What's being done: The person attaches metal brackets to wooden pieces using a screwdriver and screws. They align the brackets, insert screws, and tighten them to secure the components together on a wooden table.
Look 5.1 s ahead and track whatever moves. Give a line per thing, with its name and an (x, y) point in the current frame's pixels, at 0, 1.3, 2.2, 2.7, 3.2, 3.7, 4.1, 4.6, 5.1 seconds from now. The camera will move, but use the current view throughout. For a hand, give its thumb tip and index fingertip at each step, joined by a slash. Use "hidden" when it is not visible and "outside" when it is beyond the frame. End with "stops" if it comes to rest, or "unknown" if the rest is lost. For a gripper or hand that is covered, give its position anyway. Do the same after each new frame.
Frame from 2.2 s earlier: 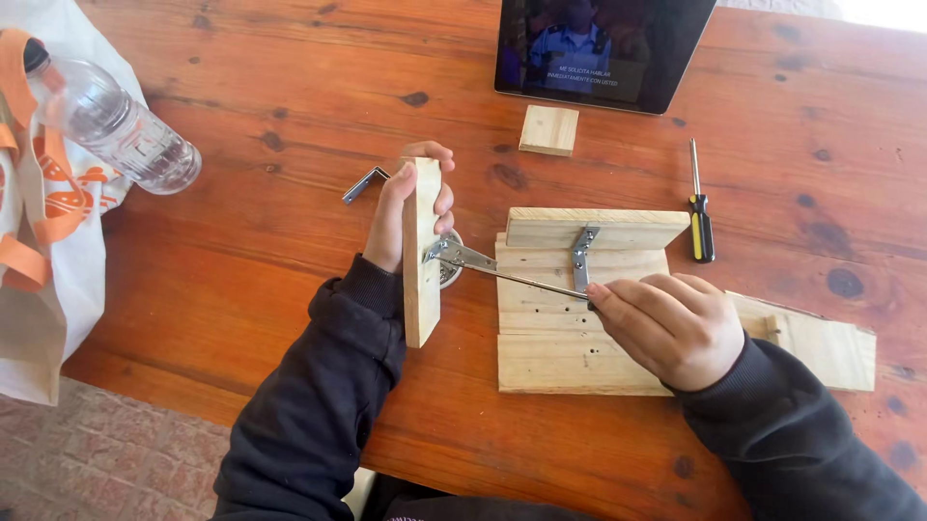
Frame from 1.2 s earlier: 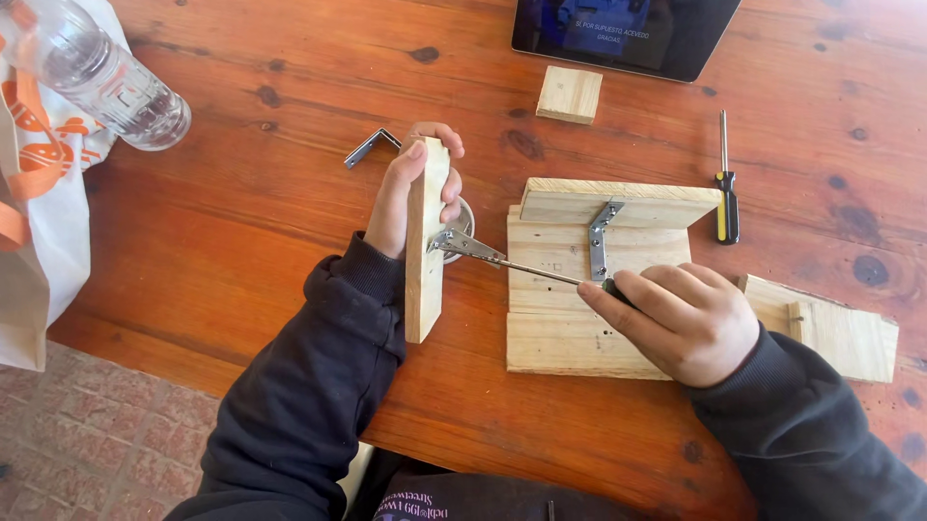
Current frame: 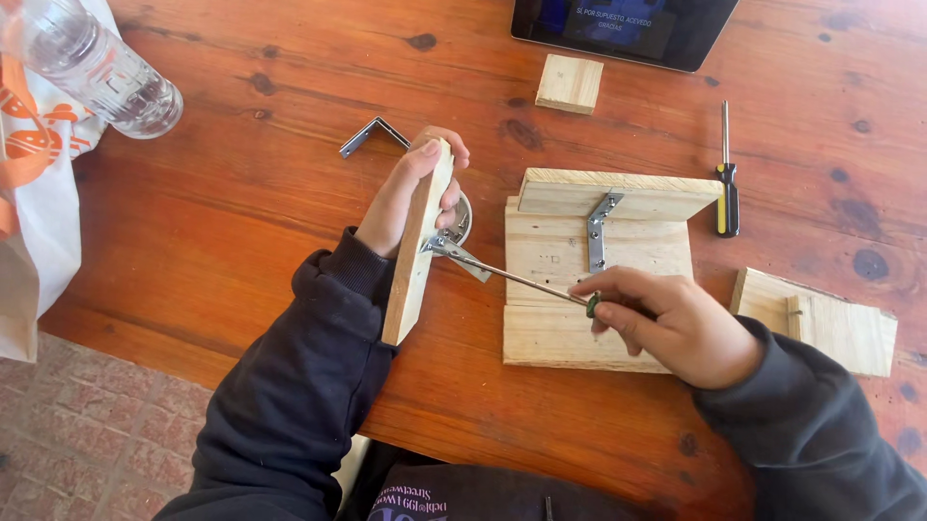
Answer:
green and black screwdriver: (574, 300) (559, 281) (557, 284) (563, 288) (558, 288) (564, 282) (554, 289) (567, 284) (550, 293)
left hand: (432, 142)/(458, 149) (440, 149)/(464, 162) (436, 144)/(454, 164) (444, 152)/(457, 170) (443, 152)/(457, 173) (441, 155)/(456, 177) (442, 153)/(454, 174) (427, 146)/(444, 169) (437, 150)/(458, 172)
right hand: (600, 312)/(578, 289) (592, 292)/(555, 277) (587, 295)/(549, 281) (587, 305)/(560, 279) (575, 299)/(559, 280) (596, 293)/(571, 277) (574, 305)/(552, 281) (606, 296)/(572, 275) (583, 310)/(543, 289)

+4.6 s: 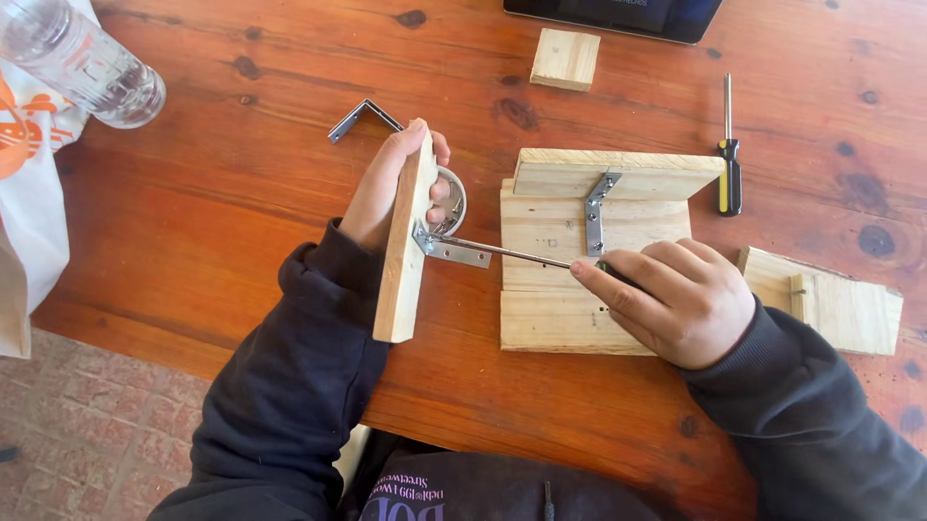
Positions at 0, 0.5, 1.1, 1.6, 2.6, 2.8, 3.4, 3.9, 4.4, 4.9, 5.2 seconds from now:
green and black screwdriver: (565, 266) (548, 276) (544, 285) (558, 272) (548, 285) (541, 287) (642, 202) (583, 251) (677, 243) (762, 182) (736, 191)
wooden plank with metal bracket: (407, 237) (401, 234) (398, 239) (384, 224) (409, 246) (409, 245) (472, 255) (534, 263) (595, 282) (654, 279) (657, 283)
wooden base with upright side panel: (597, 252) (597, 252) (597, 252) (597, 252) (597, 252) (597, 252) (597, 252) (597, 252) (597, 252) (625, 240) (628, 239)
left hand: (417, 126)/(436, 150) (429, 130)/(451, 153) (435, 135)/(455, 159) (406, 109)/(430, 148) (433, 135)/(450, 163) (432, 134)/(448, 156) (431, 155)/(462, 164) (462, 193)/(461, 199) (515, 186)/(515, 141) (534, 259)/(520, 254) (535, 221)/(541, 203)
right hand: (605, 278)/(570, 257) (581, 292)/(540, 272) (576, 304)/(541, 285) (606, 296)/(568, 273) (584, 296)/(553, 275) (576, 303)/(549, 283) (653, 243)/(659, 226) (573, 341)/(592, 277) (665, 318)/(671, 272) (736, 266)/(747, 208) (680, 254)/(759, 188)

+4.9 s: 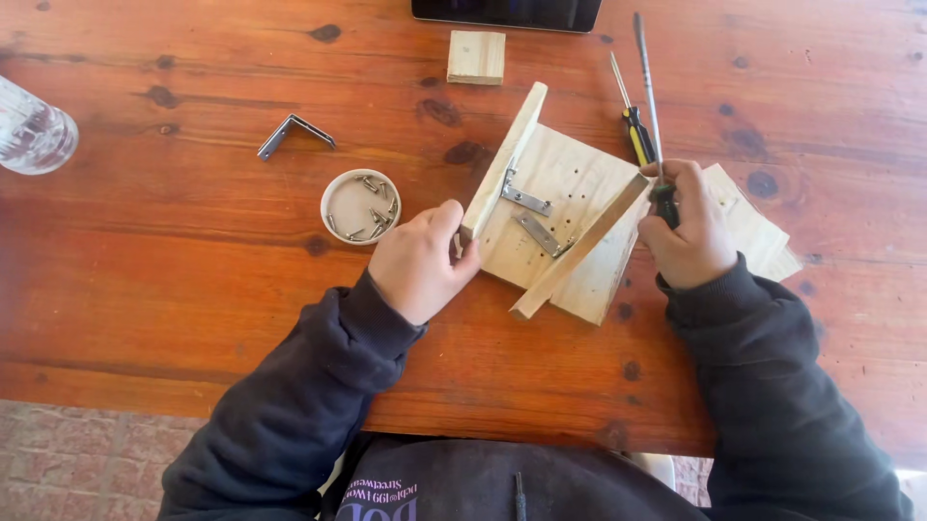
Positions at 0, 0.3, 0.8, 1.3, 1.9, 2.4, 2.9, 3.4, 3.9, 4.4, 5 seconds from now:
green and black screwdriver: (656, 145) (635, 155) (620, 189) (640, 193) (633, 148) (637, 149) (638, 154) (643, 155) (638, 155) (685, 164) (525, 238)
wooden plank with metal bracket: (584, 245) (586, 247) (605, 228) (571, 231) (530, 204) (527, 203) (526, 207) (528, 207) (528, 205) (529, 198) (532, 199)
wooden base with upright side panel: (550, 213) (547, 209) (540, 212) (513, 266) (514, 288) stops
left hand: (474, 243)/(460, 240) (464, 205)/(467, 188) (487, 184)/(505, 181) (523, 339)/(507, 314) (456, 205)/(434, 135) (477, 269)/(502, 256) (482, 285)/(518, 258) (479, 266)/(515, 252) (480, 268)/(515, 256) (477, 269)/(511, 257) (468, 274)/(489, 267)
right hand: (649, 221)/(648, 169) (599, 218)/(654, 150) (598, 248)/(628, 196) (636, 260)/(645, 219) (605, 217)/(621, 200) (601, 212)/(615, 188) (609, 209)/(614, 189) (612, 206)/(617, 187) (610, 207)/(618, 188) (632, 221)/(649, 188) (547, 266)/(531, 250)

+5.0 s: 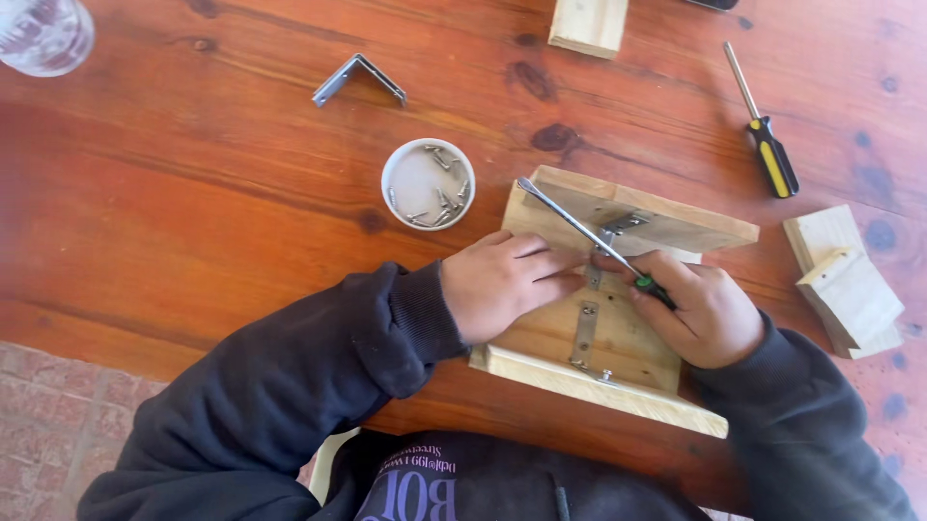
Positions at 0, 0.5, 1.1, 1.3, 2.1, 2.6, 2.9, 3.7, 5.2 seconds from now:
green and black screwdriver: (614, 256) (629, 247) (622, 250) (622, 252) (623, 257) (618, 265) (600, 282) (624, 279) (867, 203)
small metal screw: hidden hidden hidden (454, 158) (590, 249) hidden hidden hidden (604, 239)
left hand: (544, 288)/(569, 283) (431, 196)/(442, 181) (428, 181)/(426, 183) (451, 174)/(454, 169) (581, 255)/(582, 247) (581, 249)/(583, 236) (583, 250)/(593, 244) (596, 252)/(599, 253) (599, 254)/(600, 239)
right hand: (635, 294)/(619, 271) (643, 288)/(625, 268) (644, 290)/(617, 264) (632, 288)/(624, 270) (642, 292)/(635, 276) (642, 299)/(637, 282) (642, 308)/(630, 293) (655, 302)/(643, 283) outside

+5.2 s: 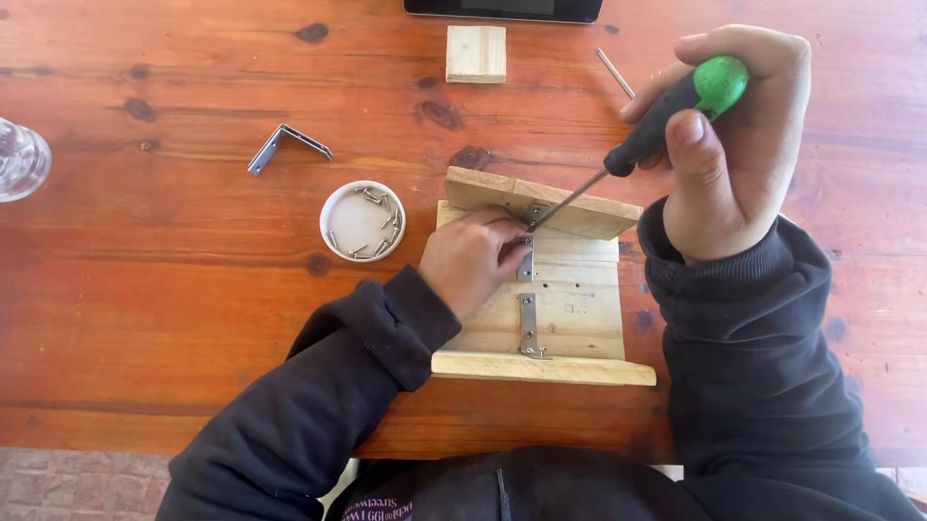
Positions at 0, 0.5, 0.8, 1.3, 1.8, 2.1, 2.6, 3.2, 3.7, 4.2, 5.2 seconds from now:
green and black screwdriver: (634, 149) (615, 164) (607, 166) (584, 165) (587, 152) (611, 142) (594, 143) (587, 161) (605, 151) (590, 143) (598, 164)
right hand: (686, 114)/(691, 60) (652, 138)/(661, 80) (585, 140)/(671, 90) (588, 173)/(629, 43) (554, 158)/(628, 63) (583, 126)/(675, 55) (590, 142)/(655, 25) (550, 168)/(629, 68) (568, 144)/(631, 74) (610, 141)/(609, 48) (586, 169)/(633, 65)

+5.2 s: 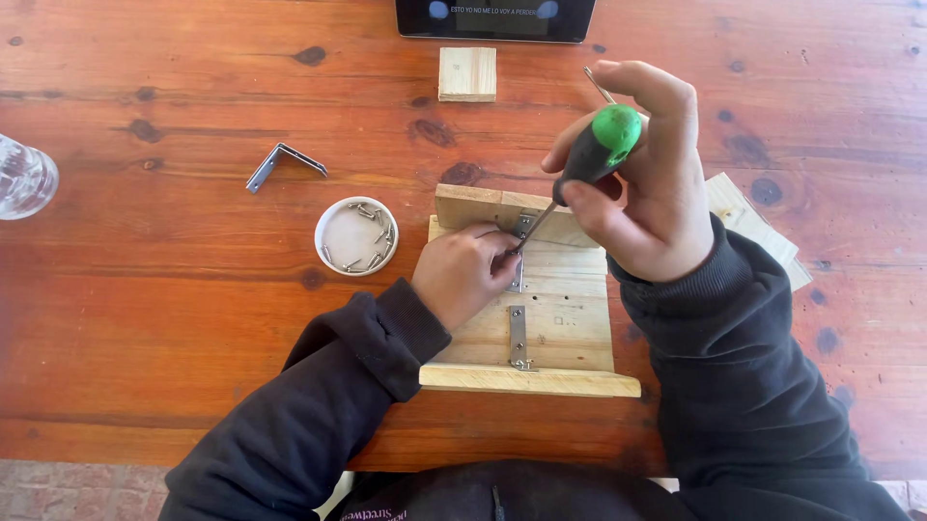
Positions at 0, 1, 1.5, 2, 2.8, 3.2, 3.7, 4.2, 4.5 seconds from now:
green and black screwdriver: (572, 182) (582, 178) (571, 178) (572, 164) (588, 177) (593, 175) (572, 175) (592, 188) (581, 176)
right hand: (561, 186)/(601, 90) (560, 166)/(610, 89) (565, 179)/(598, 82) (592, 151)/(612, 52) (573, 162)/(629, 93) (573, 149)/(624, 98) (584, 175)/(595, 84) (585, 151)/(633, 107) (601, 170)/(610, 92)

